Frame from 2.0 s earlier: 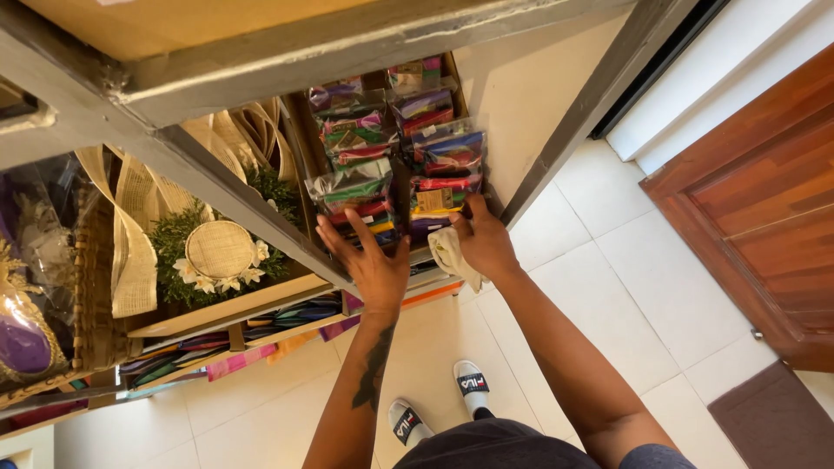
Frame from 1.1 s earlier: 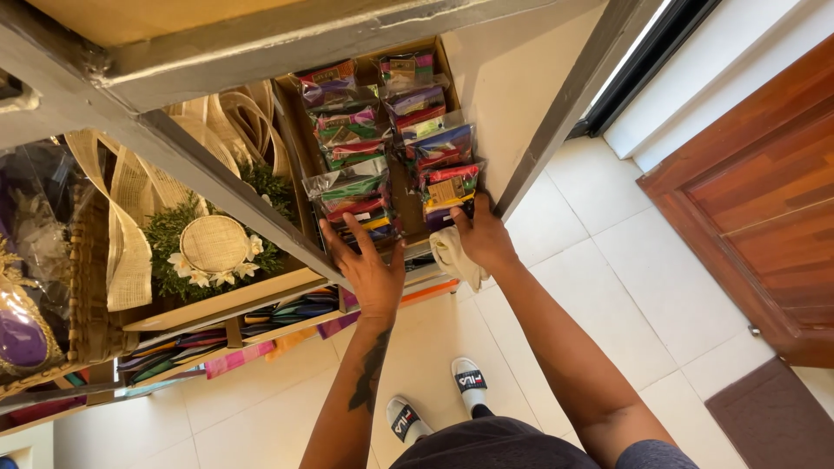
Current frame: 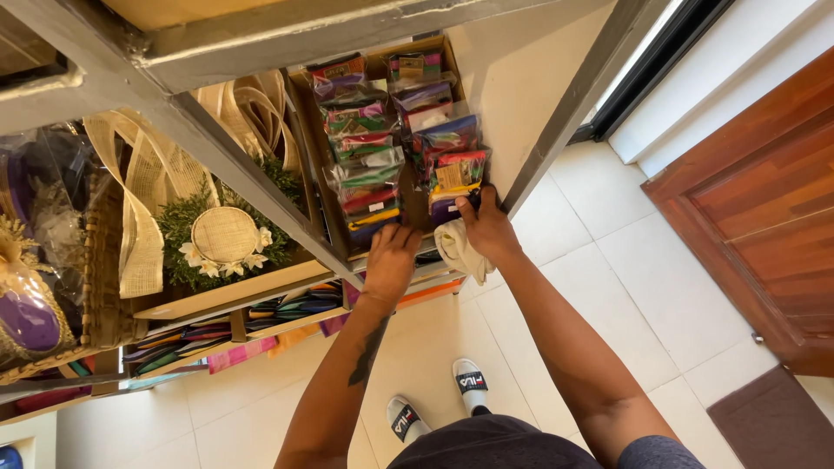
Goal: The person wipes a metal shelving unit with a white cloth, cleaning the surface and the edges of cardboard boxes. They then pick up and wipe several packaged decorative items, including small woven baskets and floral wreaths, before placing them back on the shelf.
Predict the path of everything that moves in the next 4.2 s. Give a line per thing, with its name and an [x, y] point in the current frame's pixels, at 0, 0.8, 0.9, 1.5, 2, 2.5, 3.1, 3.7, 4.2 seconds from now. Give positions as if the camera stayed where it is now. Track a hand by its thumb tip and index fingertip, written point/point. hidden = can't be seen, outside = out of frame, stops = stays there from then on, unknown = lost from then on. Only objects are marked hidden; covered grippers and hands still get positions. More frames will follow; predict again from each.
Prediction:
white cloth: [459, 249] [459, 249] [460, 247] [467, 247] [451, 280] [430, 280] [417, 285] [400, 325] [322, 410]
left hand: [409, 252]/[419, 232] [422, 245]/[424, 219] [424, 241]/[425, 216] [436, 228]/[423, 198] [411, 266]/[403, 247] [403, 274]/[403, 260] [395, 271]/[406, 256] [352, 321]/[370, 305] [296, 388]/[310, 376]
right hand: [460, 199]/[481, 192] [460, 200]/[480, 195] [461, 200]/[481, 194] [471, 206]/[491, 176] [455, 242]/[453, 240] [432, 288]/[423, 254] [413, 288]/[408, 257] [397, 332]/[391, 302] [317, 423]/[302, 388]

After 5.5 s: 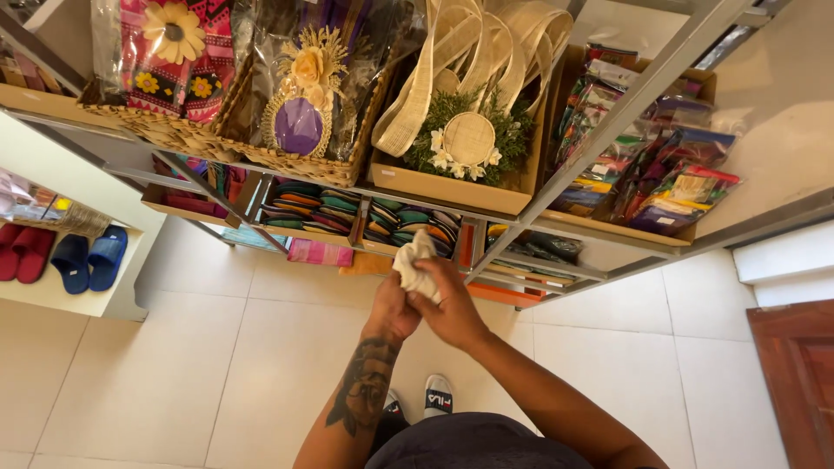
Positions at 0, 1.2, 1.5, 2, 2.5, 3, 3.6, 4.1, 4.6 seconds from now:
white cloth: [417, 267] [458, 217] [483, 218] [420, 198] [408, 195] [375, 197] [401, 135] [373, 99] [361, 100]
packaged purple medallion with flowers: [305, 91] [305, 91] [305, 91] [305, 91] [305, 91] [305, 91] [305, 91] [317, 95] [324, 103]
left hand: [402, 263]/[424, 255] [405, 208]/[391, 167] [417, 206]/[394, 167] [345, 183]/[334, 158] [355, 185]/[349, 165] [345, 188]/[339, 163] [315, 158]/[305, 139] [312, 131]/[300, 110] [300, 136]/[291, 117]
right hand: [413, 294]/[418, 263] [462, 223]/[471, 192] [489, 222]/[498, 195] [428, 201]/[429, 174] [412, 197]/[416, 170] [375, 195]/[377, 165] [400, 132]/[407, 110] [367, 92]/[370, 78] [351, 90]/[355, 80]

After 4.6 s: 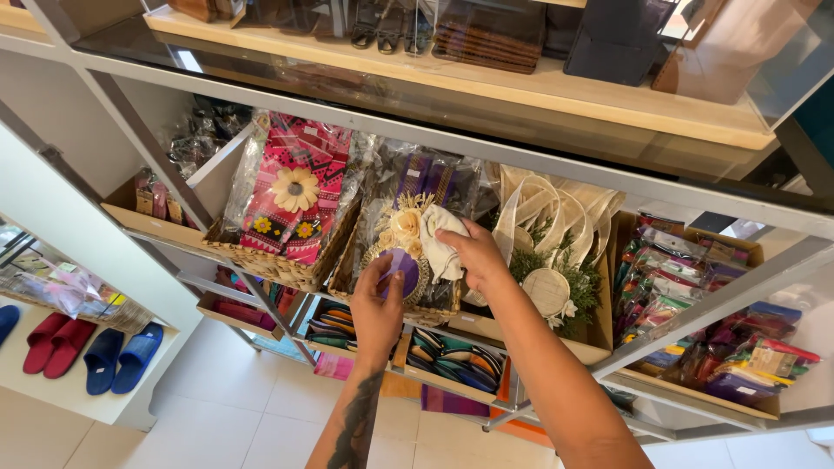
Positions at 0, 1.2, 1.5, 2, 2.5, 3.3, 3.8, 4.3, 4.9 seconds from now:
white cloth: [443, 240] [468, 224] [509, 230] [510, 291] [443, 287] [394, 386] [428, 411] [436, 300] [385, 336]
packaged purple medallion with flowers: [407, 237] [420, 208] [439, 225] [424, 301] [420, 338] [422, 323] [384, 344] [390, 354] [392, 364]
left hand: [397, 272]/[390, 254] [372, 257]/[336, 229] [386, 240]/[372, 211] [401, 335]/[402, 299] [395, 372]/[393, 325] [387, 382]/[388, 342] [361, 389]/[354, 341] [364, 396]/[359, 345] [368, 396]/[362, 345]
right hand: [438, 233]/[438, 223] [468, 219]/[466, 208] [526, 215]/[510, 198] [505, 293]/[509, 264] [458, 329]/[441, 302] [426, 403]/[396, 396] [461, 431]/[447, 415] [452, 321]/[448, 301] [414, 362]/[395, 326]

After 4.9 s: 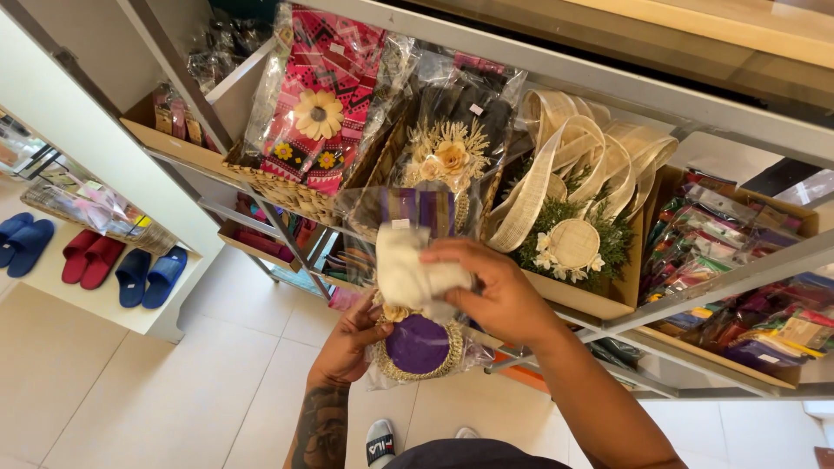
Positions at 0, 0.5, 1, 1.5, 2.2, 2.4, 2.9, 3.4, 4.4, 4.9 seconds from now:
white cloth: [414, 271] [443, 311] [487, 325] [504, 323] [640, 279] [618, 283] [585, 283] [494, 253] [595, 240] [633, 262]
packaged purple medallion with flowers: [414, 302] [399, 281] [383, 273] [391, 257] [593, 202] [599, 204] [593, 202] [593, 202] [607, 192] [620, 210]
left hand: [389, 330]/[385, 282] [373, 324]/[365, 280] [367, 312]/[354, 270] [372, 298]/[362, 252] [560, 215]/[559, 182] [563, 222]/[560, 195] [555, 229]/[535, 181] [457, 210]/[451, 190] [536, 248]/[532, 209] [564, 235]/[571, 191]
right hand: [442, 299]/[425, 261] [473, 325]/[447, 306] [500, 339]/[476, 312] [523, 336]/[504, 308] [654, 285]/[667, 260] [624, 288]/[635, 266] [590, 289]/[596, 265] [500, 252]/[504, 228] [619, 248]/[633, 231] [655, 270]/[670, 252]

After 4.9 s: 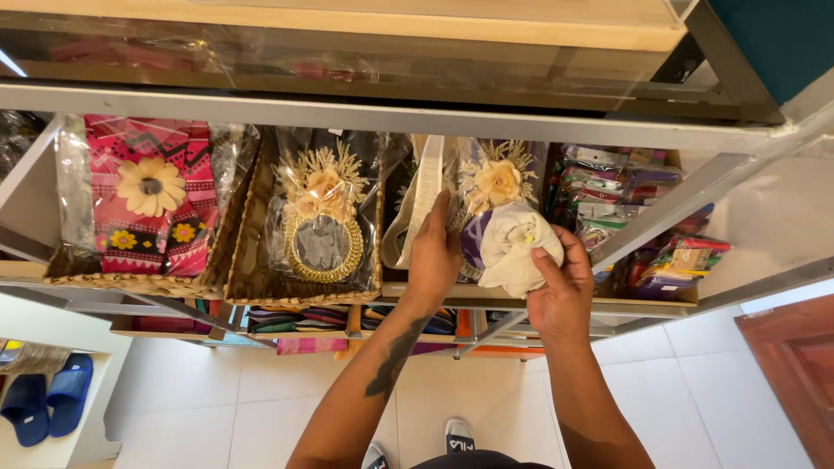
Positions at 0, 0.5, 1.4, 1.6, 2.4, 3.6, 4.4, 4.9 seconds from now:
white cloth: [517, 248] [456, 271] [370, 265] [369, 266] [376, 257] [306, 277] [222, 289] [253, 423]
packaged black medallion with flowers: [323, 203] [323, 203] [330, 196] [333, 197] [320, 199] [315, 326] [281, 368] [227, 355]
left hand: [451, 235]/[441, 190] [420, 253]/[410, 213] [302, 224]/[271, 186] [303, 224]/[273, 189] [294, 242]/[286, 197] [286, 394]/[278, 347] [256, 438]/[246, 392] [222, 431]/[202, 388]
right hand: [538, 250]/[547, 227] [468, 278]/[478, 247] [372, 263]/[378, 237] [371, 262]/[377, 237] [391, 248]/[393, 223] [329, 299]/[302, 277] [240, 302]/[210, 276] [295, 427]/[252, 428]

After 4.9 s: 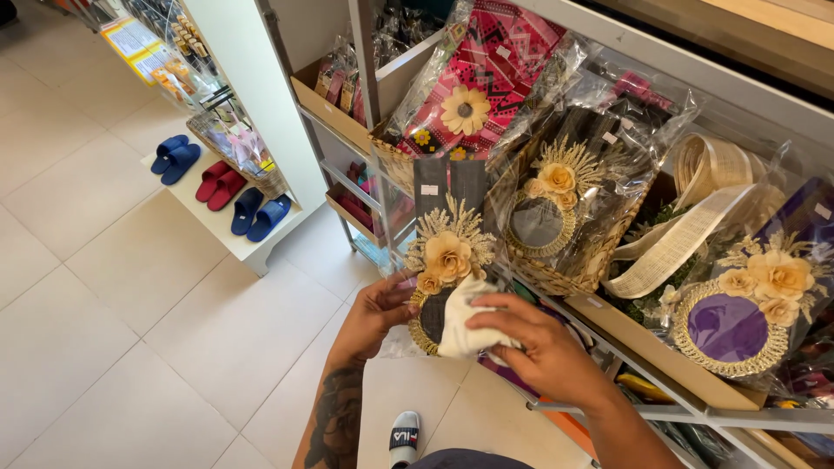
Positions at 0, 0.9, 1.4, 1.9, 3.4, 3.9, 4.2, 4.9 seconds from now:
white cloth: [472, 320] [492, 323] [541, 278] [519, 290] [532, 301] [547, 281] [553, 294] [671, 318]
packaged black medallion with flowers: [446, 264] [434, 250] [451, 268] [449, 267] [445, 268] [448, 267] [459, 267] [549, 263]
left hand: [413, 312]/[415, 274] [405, 303]/[400, 264] [417, 314]/[418, 275] [415, 314]/[414, 275] [413, 317]/[411, 277] [419, 315]/[418, 274] [428, 313]/[426, 273] [503, 299]/[512, 257]
right hand: [495, 347]/[474, 322] [515, 346]/[491, 321] [557, 271]/[556, 245] [517, 302]/[508, 267] [526, 292]/[519, 260] [556, 275]/[554, 241] [561, 281]/[558, 249] [678, 317]/[692, 290]

